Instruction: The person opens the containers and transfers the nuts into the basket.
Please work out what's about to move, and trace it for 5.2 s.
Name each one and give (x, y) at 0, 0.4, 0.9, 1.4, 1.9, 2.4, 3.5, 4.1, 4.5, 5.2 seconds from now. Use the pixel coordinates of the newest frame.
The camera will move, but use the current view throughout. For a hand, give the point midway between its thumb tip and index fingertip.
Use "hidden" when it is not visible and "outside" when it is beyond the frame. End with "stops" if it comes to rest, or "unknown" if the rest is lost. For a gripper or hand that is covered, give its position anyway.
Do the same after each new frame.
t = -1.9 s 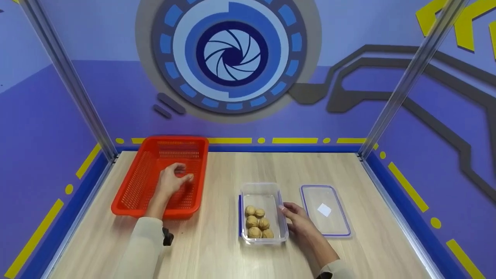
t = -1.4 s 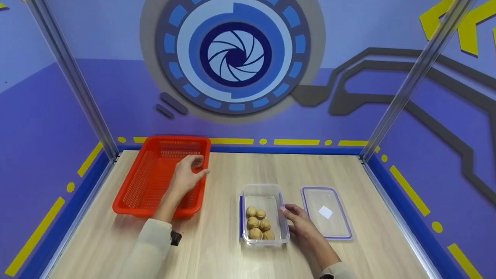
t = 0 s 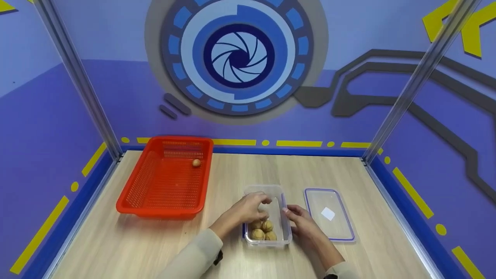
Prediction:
small walnut: (264, 215) (264, 215) (264, 215) (264, 215) (264, 215) (264, 215) (264, 215) (265, 213) (266, 207) (233, 190)
left hand: (272, 211) (272, 213) (270, 214) (269, 215) (269, 215) (269, 216) (269, 215) (271, 215) (271, 209) (239, 192)

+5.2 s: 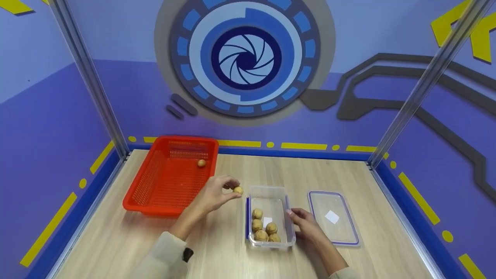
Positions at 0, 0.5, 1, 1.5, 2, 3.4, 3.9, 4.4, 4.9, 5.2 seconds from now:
small walnut: (238, 190) (212, 173) (201, 173) (201, 176) (201, 176) (191, 187) stops
left hand: (243, 193) (217, 175) (206, 173) (205, 176) (205, 176) (246, 183) (262, 200) (269, 208) stops

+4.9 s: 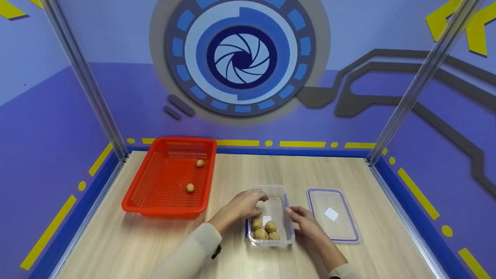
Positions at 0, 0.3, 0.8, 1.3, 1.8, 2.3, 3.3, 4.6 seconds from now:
walnut: (257, 215) (257, 214) (258, 213) (257, 212) (258, 212) (258, 212) (265, 203) (223, 183)
left hand: (266, 207) (266, 208) (264, 211) (263, 212) (262, 212) (264, 213) (273, 206) (228, 185)

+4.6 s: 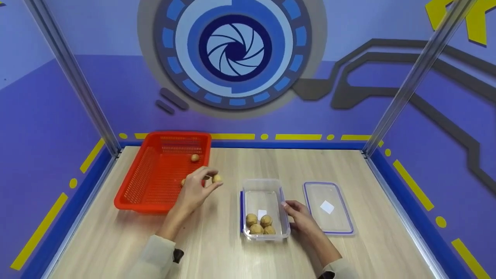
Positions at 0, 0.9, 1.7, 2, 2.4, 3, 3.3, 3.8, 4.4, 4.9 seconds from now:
walnut: (217, 179) (193, 174) (194, 177) (194, 177) (195, 177) (185, 190) stops
left hand: (223, 181) (198, 175) (199, 177) (199, 177) (200, 177) (223, 175) (245, 183) (260, 202) (273, 212) (274, 217)

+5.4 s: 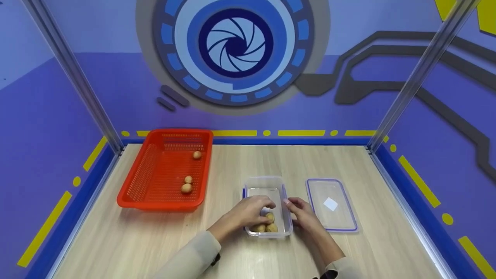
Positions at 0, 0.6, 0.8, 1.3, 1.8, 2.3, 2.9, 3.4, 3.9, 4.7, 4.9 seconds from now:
walnut: (269, 218) (269, 218) (269, 217) (269, 218) (269, 217) (269, 217) (270, 212) (257, 197) (233, 182) (196, 165) (196, 167)
left hand: (276, 216) (275, 217) (275, 218) (275, 217) (275, 218) (275, 218) (276, 214) (263, 199) (239, 183) (200, 166) (199, 167)

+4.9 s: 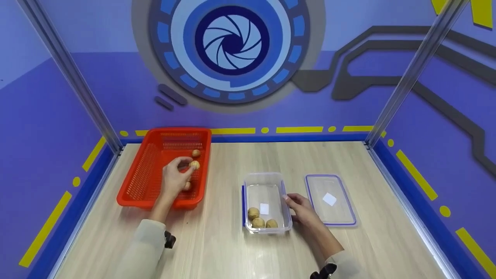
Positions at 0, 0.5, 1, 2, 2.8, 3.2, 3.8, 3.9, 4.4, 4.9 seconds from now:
walnut: (195, 165) (194, 166) (195, 167) hidden (194, 180) stops
left hand: (197, 165) (198, 166) (199, 166) (230, 168) (256, 201) (260, 205) (260, 211) stops

